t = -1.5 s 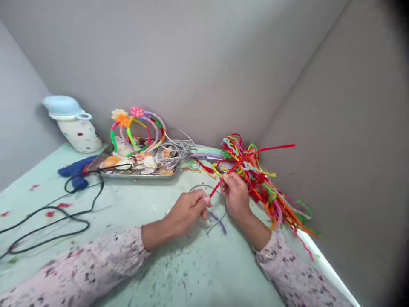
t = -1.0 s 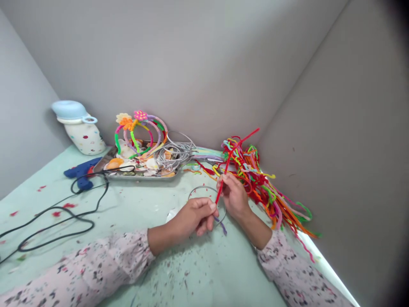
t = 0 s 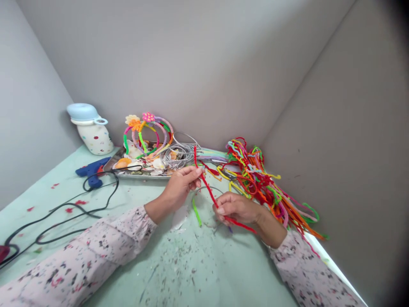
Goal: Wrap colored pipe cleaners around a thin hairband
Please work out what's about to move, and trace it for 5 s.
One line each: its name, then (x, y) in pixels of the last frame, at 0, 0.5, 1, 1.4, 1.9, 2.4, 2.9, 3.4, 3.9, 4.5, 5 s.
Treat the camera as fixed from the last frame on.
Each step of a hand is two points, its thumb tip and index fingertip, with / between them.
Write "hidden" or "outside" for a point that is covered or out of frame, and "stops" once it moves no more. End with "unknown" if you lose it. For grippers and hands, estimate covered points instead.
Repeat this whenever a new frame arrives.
thin metal hairband with green-wrapped end: (206, 189) (207, 192) (208, 191) (216, 188) (215, 187) (214, 187) (205, 192) (205, 193) (204, 195) stops
red pipe cleaner: (215, 203) (222, 211) (226, 207) (213, 213) (215, 209) (214, 206) (213, 194) (211, 192) stops
yellow-handled pliers: (234, 183) (234, 183) (234, 183) (234, 183) (238, 176) (233, 174) (219, 185) (217, 186) (215, 188) stops
left hand: (203, 170)/(202, 175) (210, 181)/(213, 185) (208, 182)/(206, 187) (207, 182)/(206, 186) (211, 187)/(208, 187) (207, 183)/(205, 183) (207, 186)/(206, 183) (209, 187)/(208, 184) stops
right hand: (219, 212)/(225, 215) (210, 197)/(209, 206) (213, 197)/(213, 207) (227, 179)/(224, 180) (239, 183)/(240, 171) (226, 185)/(227, 168) (224, 195)/(215, 180) (221, 195)/(213, 180) (219, 196)/(212, 181) (219, 195)/(212, 184) (220, 195)/(212, 184)

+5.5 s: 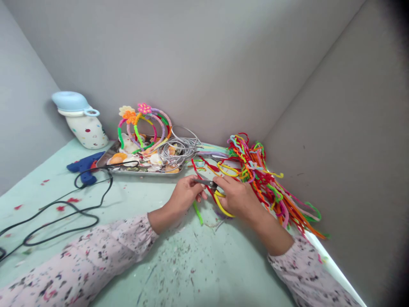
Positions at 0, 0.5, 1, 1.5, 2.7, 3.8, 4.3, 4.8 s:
thin metal hairband with green-wrapped end: (204, 196) (205, 195) (206, 188) (201, 200) (201, 200) (203, 201) (213, 184) (210, 183)
red pipe cleaner: (210, 190) (210, 190) (209, 195) (209, 195) (209, 194) (210, 197) (208, 201) (206, 202)
yellow-handled pliers: (219, 193) (220, 190) (221, 186) (217, 190) (215, 190) (217, 194) (233, 177) (235, 169)
left hand: (207, 185)/(209, 185) (206, 183)/(204, 184) (203, 184)/(202, 182) (208, 184)/(207, 183) (208, 185)/(206, 183) (208, 184)/(205, 184) (204, 180)/(202, 180) (205, 181)/(201, 187)
right hand: (223, 193)/(213, 183) (220, 188)/(214, 182) (216, 186)/(216, 173) (220, 191)/(213, 180) (217, 191)/(212, 182) (218, 192)/(212, 183) (233, 178)/(236, 164) (224, 178)/(223, 177)

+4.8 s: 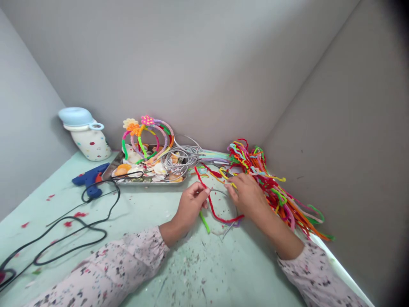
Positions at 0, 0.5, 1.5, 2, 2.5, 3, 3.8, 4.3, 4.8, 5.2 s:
thin metal hairband with green-wrapped end: (216, 192) (214, 191) (219, 190) (219, 192) (223, 176) (213, 138) (227, 182) (222, 186) (222, 186) (217, 189)
red pipe cleaner: (213, 211) (222, 202) (279, 192) (341, 164) (306, 150) (254, 215) (261, 170) (250, 180) (250, 181) (257, 197)
short purple pipe cleaner scrap: (230, 223) (230, 223) (230, 223) (230, 223) (230, 223) (229, 213) (217, 191) (217, 191) hidden hidden
left hand: (210, 190)/(207, 196) (201, 179)/(199, 188) (206, 184)/(200, 191) (205, 206)/(200, 207) (212, 183)/(206, 188) (191, 154)/(188, 157) (217, 190)/(214, 193) (209, 189)/(210, 190) (213, 189)/(216, 194) (215, 192)/(219, 189)
right hand: (228, 186)/(227, 184) (220, 203)/(219, 212) (265, 178)/(255, 162) (291, 160)/(286, 159) (308, 149)/(298, 153) (236, 215)/(237, 226) (278, 156)/(263, 164) (235, 180)/(233, 179) (235, 180)/(236, 175) (221, 195)/(219, 191)

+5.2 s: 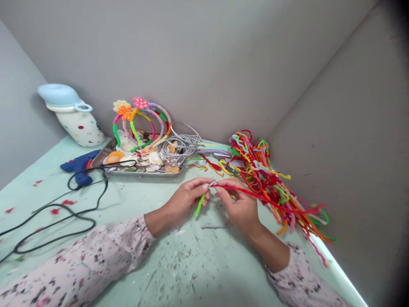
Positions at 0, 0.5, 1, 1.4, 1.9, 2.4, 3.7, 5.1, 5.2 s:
thin metal hairband with green-wrapped end: (213, 183) (212, 188) (212, 190) (211, 189) (213, 187) (216, 190) (212, 201) stops
red pipe cleaner: (259, 195) (289, 214) (289, 218) (283, 227) (272, 248) (273, 252) (284, 256) (293, 197) (285, 202)
left hand: (211, 187)/(216, 184) (211, 191)/(215, 188) (212, 191)/(214, 189) (212, 189)/(214, 188) (211, 187)/(213, 191) (215, 190)/(218, 192) (217, 195)/(209, 201) (218, 200)/(211, 202) (217, 195)/(213, 200)
right hand: (218, 190)/(216, 186) (219, 197)/(219, 195) (220, 199)/(220, 196) (218, 199)/(219, 197) (221, 196)/(220, 190) (222, 198)/(218, 193) (222, 203)/(219, 203) (227, 200)/(222, 198) (227, 199)/(223, 198)

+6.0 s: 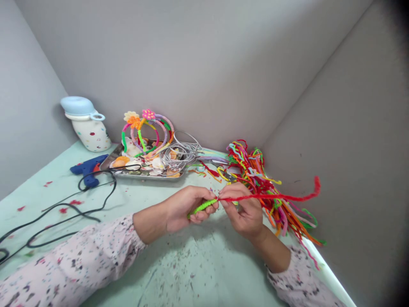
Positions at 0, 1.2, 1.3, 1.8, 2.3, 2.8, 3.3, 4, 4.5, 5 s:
red pipe cleaner: (272, 197) (247, 170) (249, 169) (233, 157) (225, 159) (222, 169) (217, 171) (217, 181) stops
right hand: (224, 201)/(220, 199) (223, 199)/(221, 197) (225, 197)/(223, 196) (221, 197)/(220, 198) (218, 194)/(218, 198) (219, 190)/(221, 187) (223, 200)/(217, 196) stops

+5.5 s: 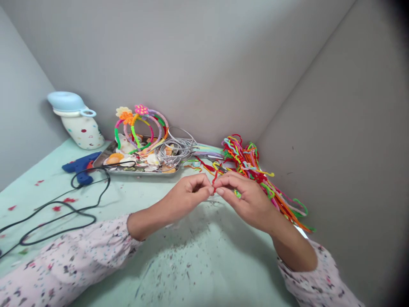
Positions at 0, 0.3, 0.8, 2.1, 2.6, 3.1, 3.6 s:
thin metal hairband with green-wrapped end: (213, 190) (212, 191) (210, 195) (204, 183) (205, 170) (202, 175) (200, 175)
red pipe cleaner: (215, 177) (215, 182) hidden (210, 186) (212, 169) (210, 164) (207, 167)
left hand: (214, 188)/(210, 197) (213, 190)/(209, 198) (209, 199)/(211, 204) (194, 191)/(198, 191) (190, 188)/(193, 188) (190, 188)/(194, 187) (189, 186)/(192, 186)
right hand: (219, 190)/(213, 191) (219, 190)/(215, 195) (215, 196)/(214, 204) (217, 182)/(214, 173) (226, 176)/(226, 167) (217, 186)/(212, 180) (225, 179)/(230, 162)

